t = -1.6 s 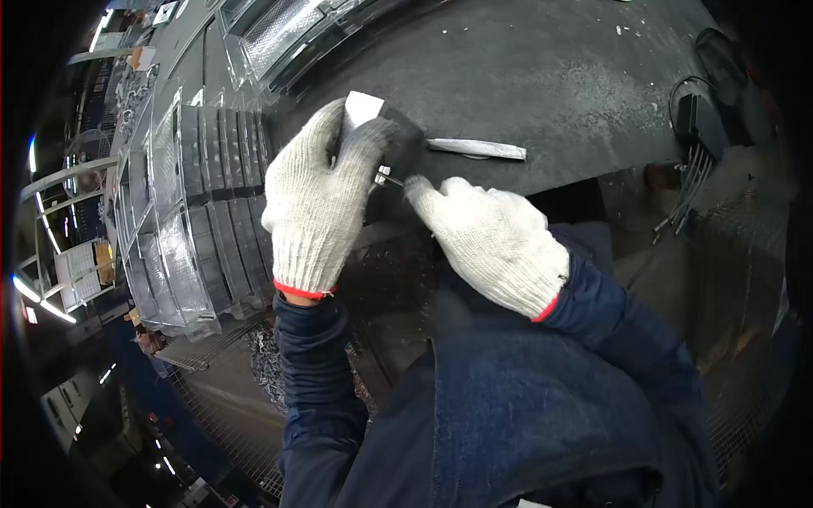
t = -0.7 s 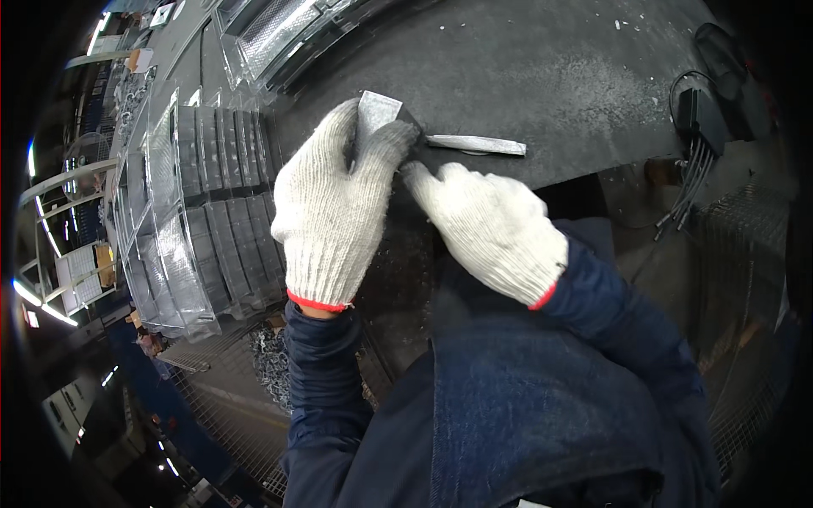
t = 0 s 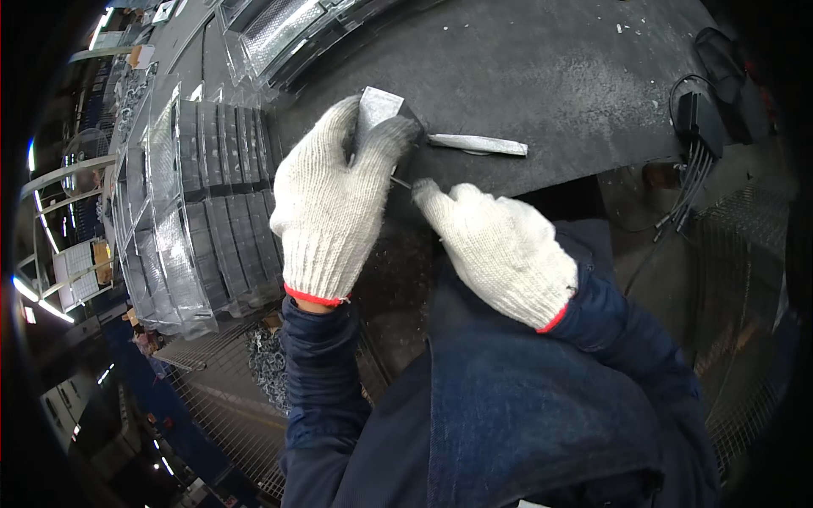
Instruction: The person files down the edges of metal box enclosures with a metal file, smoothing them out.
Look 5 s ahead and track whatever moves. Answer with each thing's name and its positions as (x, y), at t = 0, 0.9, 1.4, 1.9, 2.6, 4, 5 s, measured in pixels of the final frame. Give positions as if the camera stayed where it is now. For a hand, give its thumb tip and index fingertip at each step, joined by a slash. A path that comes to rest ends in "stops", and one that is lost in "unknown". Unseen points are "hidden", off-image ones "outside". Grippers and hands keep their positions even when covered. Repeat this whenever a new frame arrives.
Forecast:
square metal box enclosure with center hole: (386, 140) (390, 144) (390, 145) (382, 134) (382, 145) (396, 145) (372, 152)
flat metal file with handle: (405, 184) (405, 180) (429, 175) (435, 180) (404, 175) (405, 154) (525, 112)
left hand: (397, 122)/(356, 106) (400, 121)/(358, 94) (396, 126)/(363, 90) (376, 115)/(356, 95) (379, 118)/(366, 100) (407, 116)/(386, 90) (369, 118)/(350, 99)
right hand: (454, 218)/(433, 187) (452, 213)/(427, 180) (443, 198)/(436, 154) (451, 196)/(443, 167) (442, 205)/(432, 182) (442, 182)/(421, 157) (546, 137)/(545, 111)

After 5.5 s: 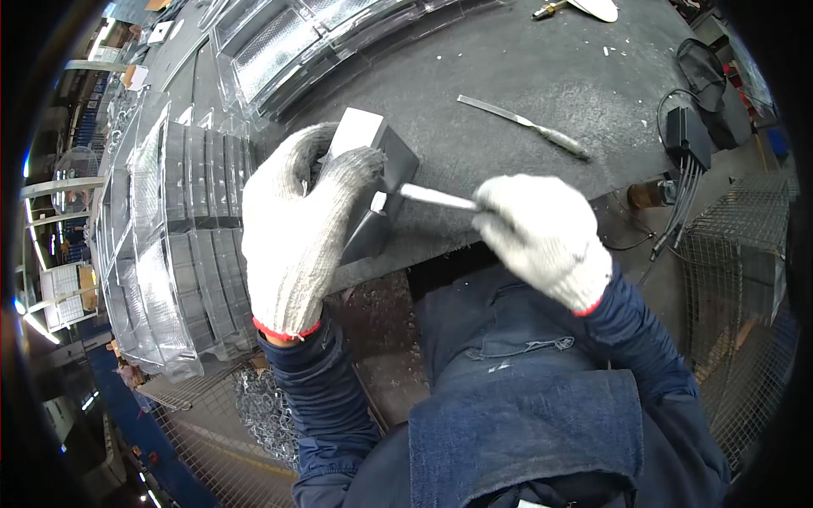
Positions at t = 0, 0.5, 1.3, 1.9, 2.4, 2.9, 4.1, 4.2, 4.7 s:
square metal box enclosure with center hole: (372, 180) (375, 174) (375, 174) (383, 166) (387, 170) (380, 178) (371, 182) (374, 179) (386, 171)
white flat sanding stick: (445, 199) (412, 204) (409, 219) (409, 220) (422, 206) (396, 201) (393, 208) (387, 205) (421, 210)
left hand: (363, 154)/(349, 134) (370, 149)/(354, 134) (374, 157)/(354, 141) (395, 164)/(364, 142) (402, 163)/(365, 142) (381, 160)/(349, 139) (370, 154)/(331, 136) (369, 156)/(341, 139) (382, 154)/(349, 133)
right hand: (489, 228)/(485, 204) (437, 247)/(428, 201) (427, 231)/(431, 204) (429, 222)/(432, 199) (444, 204)/(439, 184) (423, 215)/(417, 184) (422, 236)/(407, 204) (410, 227)/(394, 195) (441, 213)/(427, 201)

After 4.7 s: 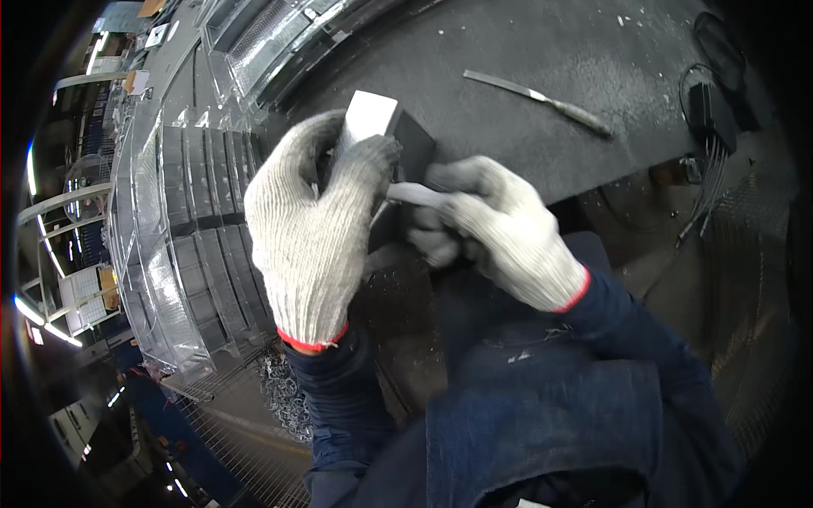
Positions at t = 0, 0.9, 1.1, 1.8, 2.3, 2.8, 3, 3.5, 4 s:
square metal box enclosure with center hole: (384, 159) (370, 159) (343, 175) (374, 177) (395, 151) (395, 159) (394, 160) (394, 154) (366, 135)
white flat sanding stick: (426, 197) (432, 191) (405, 190) (418, 199) (415, 186) (435, 195) (422, 186) (426, 172) (409, 161)
left hand: (376, 142)/(344, 122) (363, 147)/(293, 119) (377, 227)/(300, 214) (352, 135)/(347, 115) (406, 133)/(373, 94) (407, 130)/(384, 99) (400, 127)/(375, 96) (384, 125)/(369, 103) (322, 99)/(304, 100)
right hand: (447, 200)/(433, 186) (446, 192)/(434, 175) (424, 210)/(418, 184) (450, 218)/(458, 208) (451, 187)/(442, 171) (464, 200)/(464, 190) (446, 201)/(454, 188) (447, 173)/(448, 161) (425, 172)/(419, 160)

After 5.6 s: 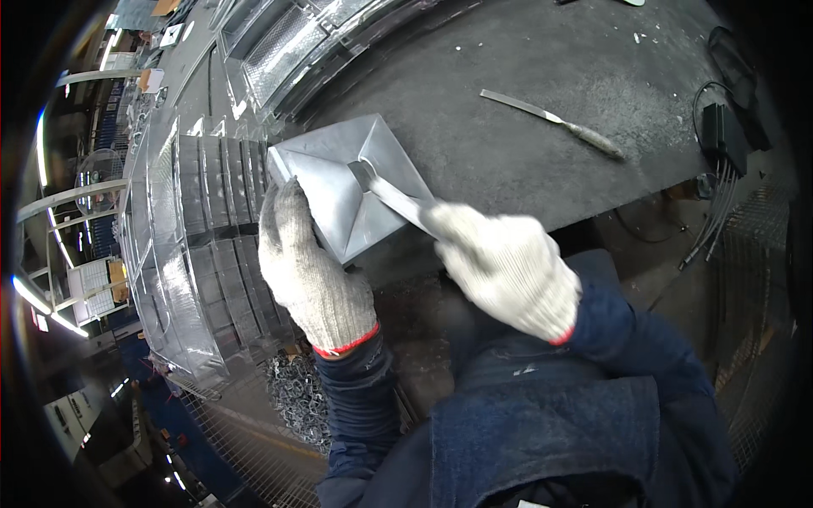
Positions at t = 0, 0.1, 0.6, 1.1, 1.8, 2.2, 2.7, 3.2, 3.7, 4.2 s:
square metal box enclosure with center hole: (351, 183) (351, 183) (355, 171) (359, 164) (407, 216) (411, 202) (420, 201) (425, 189) stops
white flat sanding stick: (406, 206) (414, 203) (391, 170) (413, 178) (441, 223) (483, 216) (483, 209) (429, 194) (481, 175) (460, 208)
left hand: (331, 205)/(293, 183) (311, 197)/(285, 180) (337, 217)/(301, 158) (342, 202)/(309, 191) (354, 173)/(365, 162) (366, 161)/(384, 158) (379, 148)/(391, 145) (397, 136)/(407, 137) (380, 140)/(401, 133) (388, 141)/(402, 141)
right hand: (446, 249)/(433, 215) (455, 245)/(439, 209) (445, 227)/(421, 188) (453, 227)/(437, 184) (479, 241)/(460, 220) (524, 247)/(505, 220) (525, 218)/(504, 197) (492, 210)/(456, 187) (536, 194)/(504, 165) (502, 235)/(483, 233)

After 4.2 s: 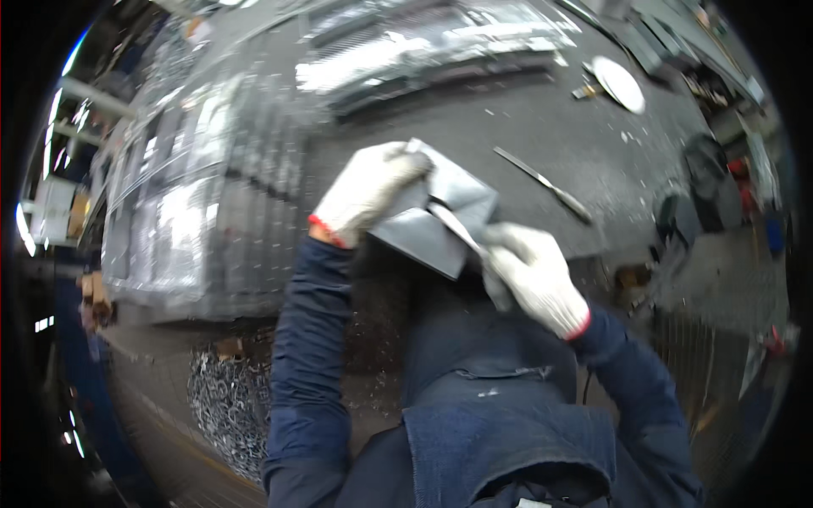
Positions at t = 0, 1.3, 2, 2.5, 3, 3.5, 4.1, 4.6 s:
square metal box enclosure with center hole: (434, 210) (155, 213) hidden hidden hidden hidden hidden hidden
square metal box enclosure with center hole: hidden (424, 2) (424, 2) (424, 2) (405, 11) (330, 41) (401, 192) (383, 199)
flat metal file with handle: (544, 182) (544, 182) (544, 182) (544, 182) (544, 182) (544, 182) (546, 190) (533, 224)
white flat sanding stick: (461, 232) (450, 234) (488, 222) (496, 215) (488, 221) (487, 203) (490, 197) (490, 197)
left hand: (423, 165)/(429, 171) (163, 204)/(161, 200) (175, 153)/(161, 148) (434, 6)/(409, 2) outside (293, 44)/(290, 46) (376, 200)/(359, 166) (380, 212)/(361, 176)
right hand: (489, 259)/(473, 258) (484, 240)/(472, 225) (511, 233)/(507, 214) (507, 233)/(515, 218) (496, 251)/(504, 222) (508, 220)/(506, 198) (568, 213)/(569, 185) (561, 252)/(551, 239)

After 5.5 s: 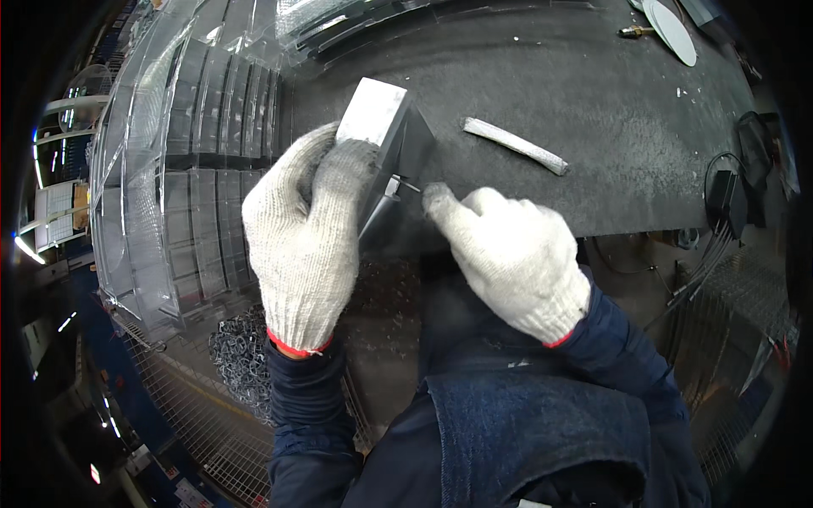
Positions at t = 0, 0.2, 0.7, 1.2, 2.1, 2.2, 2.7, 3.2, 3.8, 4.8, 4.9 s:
square metal box enclosure with center hole: (385, 159) (383, 160) (377, 152) (376, 146) (381, 145) (375, 138) (377, 139) (376, 143) (358, 152) (445, 151) (449, 154)
flat metal file with handle: (413, 188) (419, 201) (417, 192) (397, 187) (409, 190) (406, 178) (415, 177) (417, 184) (408, 172) (443, 195) (443, 194)
left hand: (359, 151)/(345, 133) (354, 144)/(342, 131) (351, 137)/(334, 129) (356, 137)/(346, 129) (355, 135)/(344, 126) (354, 129)/(344, 122) (355, 127)/(344, 123) (355, 128)/(346, 123) (388, 212)/(340, 186) (455, 85)/(426, 77) (456, 88)/(428, 80)
right hand: (469, 241)/(440, 200) (469, 249)/(448, 209) (462, 225)/(441, 191) (437, 217)/(430, 191) (442, 221)/(444, 208) (445, 215)/(443, 195) (453, 213)/(432, 183) (458, 218)/(439, 189) (446, 210)/(435, 177) (494, 255)/(468, 206) (496, 254)/(469, 204)

